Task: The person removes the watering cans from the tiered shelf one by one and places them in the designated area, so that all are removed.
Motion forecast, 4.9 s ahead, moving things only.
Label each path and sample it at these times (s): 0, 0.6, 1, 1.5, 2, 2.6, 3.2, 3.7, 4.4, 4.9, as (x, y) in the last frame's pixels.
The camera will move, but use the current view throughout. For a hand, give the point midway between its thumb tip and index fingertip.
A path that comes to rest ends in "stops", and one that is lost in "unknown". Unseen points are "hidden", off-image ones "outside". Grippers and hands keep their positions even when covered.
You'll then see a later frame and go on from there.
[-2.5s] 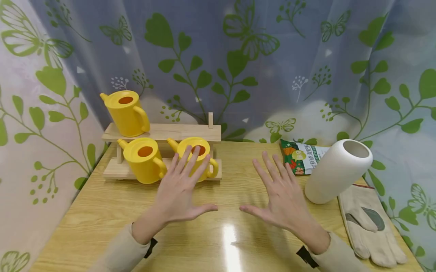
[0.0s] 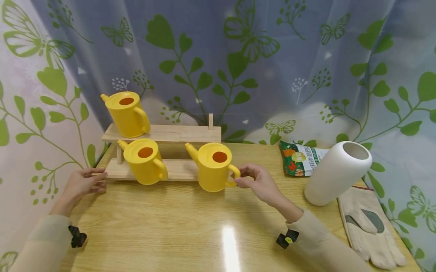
yellow watering can: (215, 166) (247, 161) (240, 153) (234, 148) stops
yellow watering can: (144, 162) (144, 162) (144, 162) (144, 162) (144, 162) (144, 162) (145, 162) (159, 164) (232, 138) (269, 123)
right hand: (233, 174) (257, 173) (245, 165) (235, 161) (236, 155) (180, 166) (164, 169) (179, 174) (249, 155) (275, 141)

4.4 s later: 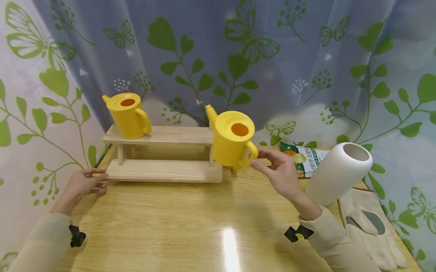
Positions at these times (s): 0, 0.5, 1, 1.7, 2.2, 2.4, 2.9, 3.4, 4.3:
yellow watering can: (232, 139) (270, 124) (268, 141) (261, 150) (262, 151) stops
right hand: (250, 156) (276, 142) (272, 151) (264, 159) (263, 162) (266, 159) (232, 140) (174, 134) (145, 125)

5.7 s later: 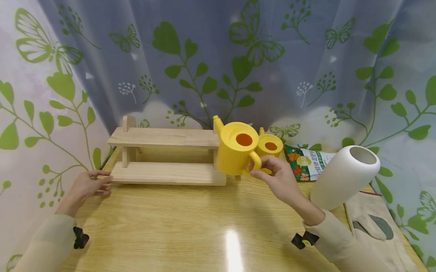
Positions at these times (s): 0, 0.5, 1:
yellow watering can: (236, 149) (265, 177) (265, 193)
right hand: (250, 168) (272, 196) (268, 212)

